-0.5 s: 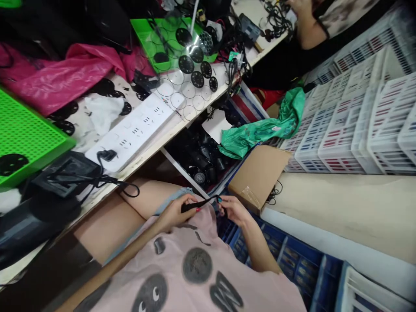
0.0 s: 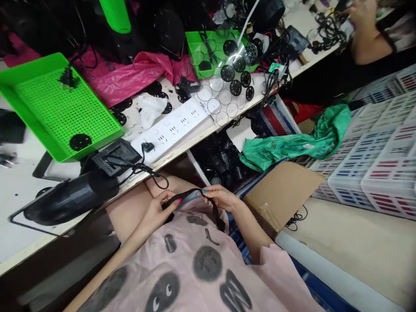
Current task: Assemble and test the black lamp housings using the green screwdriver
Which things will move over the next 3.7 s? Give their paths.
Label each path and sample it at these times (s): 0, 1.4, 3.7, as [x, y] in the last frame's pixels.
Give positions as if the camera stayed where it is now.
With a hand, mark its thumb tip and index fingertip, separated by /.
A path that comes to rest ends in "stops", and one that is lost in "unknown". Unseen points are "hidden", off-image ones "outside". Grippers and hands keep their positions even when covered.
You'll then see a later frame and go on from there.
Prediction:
black strap: [195, 192] [250, 215] [241, 197]
left hand: [181, 200]/[178, 200] [255, 226]/[246, 222] [238, 213]/[236, 211]

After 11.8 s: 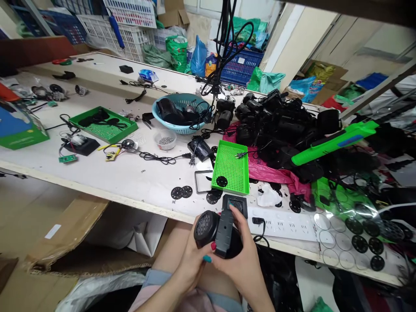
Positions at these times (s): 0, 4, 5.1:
black cylindrical lamp housing: [218, 234] [231, 276] [223, 214]
left hand: [216, 239]/[210, 215] [210, 285]/[227, 277] [203, 198]/[215, 191]
right hand: [213, 249]/[231, 207] [253, 212]/[256, 212] [224, 209]/[244, 189]

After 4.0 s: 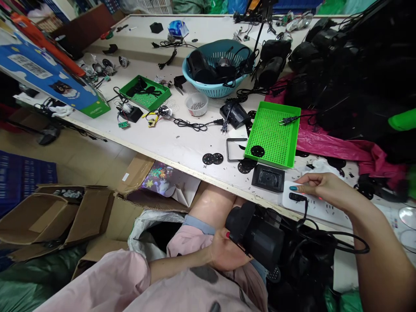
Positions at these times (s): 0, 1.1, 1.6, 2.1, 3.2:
black cylindrical lamp housing: [255, 236] [254, 181] [244, 177] [257, 174] [255, 183]
green electric screwdriver: [403, 120] [403, 120] [403, 120] [403, 120] outside
left hand: [234, 237]/[251, 236] [231, 162]/[246, 158] [243, 185]/[235, 155] [241, 180]/[237, 159] [249, 163]/[259, 167]
right hand: [290, 186]/[294, 186] [255, 176]/[284, 158] [361, 133]/[375, 121] [249, 193]/[269, 161] outside

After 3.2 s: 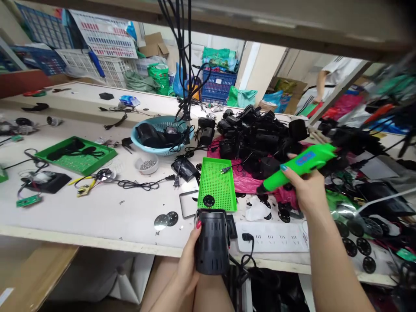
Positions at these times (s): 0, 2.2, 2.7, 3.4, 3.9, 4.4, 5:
black cylindrical lamp housing: [212, 243] [224, 262] [216, 267] [211, 253] [211, 245] [214, 247] [215, 236]
green electric screwdriver: [299, 166] hidden [351, 288] outside [358, 310] [319, 301] [323, 263]
left hand: [202, 222]/[213, 221] [210, 240]/[213, 223] [191, 230]/[222, 222] [187, 224]/[218, 206] [190, 218]/[219, 206] [195, 219]/[225, 219] [220, 248]/[211, 216]

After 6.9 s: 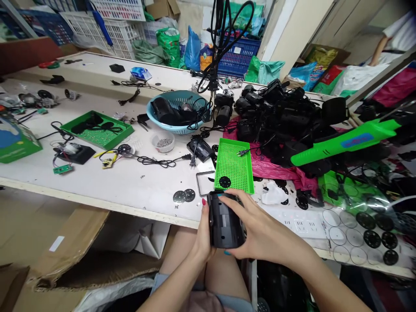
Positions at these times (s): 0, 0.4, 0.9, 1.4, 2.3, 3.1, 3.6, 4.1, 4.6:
black cylindrical lamp housing: [226, 221] [218, 216] [216, 221] [215, 221] [216, 219] [222, 218] [190, 203] [187, 204] [187, 204]
green electric screwdriver: [344, 143] [344, 143] [344, 143] [344, 143] [344, 143] [344, 143] [344, 143] [344, 143] [356, 131]
black curved housing cover: hidden [223, 215] [228, 173] [181, 168] [173, 177] stops
lamp motor module with wired circuit board: hidden hidden [217, 225] [216, 226] [216, 224] [229, 220] [250, 208] [240, 203] [235, 209]
left hand: [207, 200]/[222, 199] [203, 200]/[218, 198] [203, 203]/[220, 201] [200, 204]/[213, 199] [201, 202]/[213, 196] [212, 198]/[216, 195] [186, 190]/[188, 197] [240, 206]/[238, 195] [237, 216]/[237, 200]
right hand: [235, 245]/[219, 199] [229, 240]/[221, 194] [229, 194]/[230, 156] [184, 183]/[173, 159] [222, 197]/[230, 204] [242, 225]/[247, 230] [265, 212]/[266, 219] [259, 212]/[255, 212] [332, 140]/[340, 131]

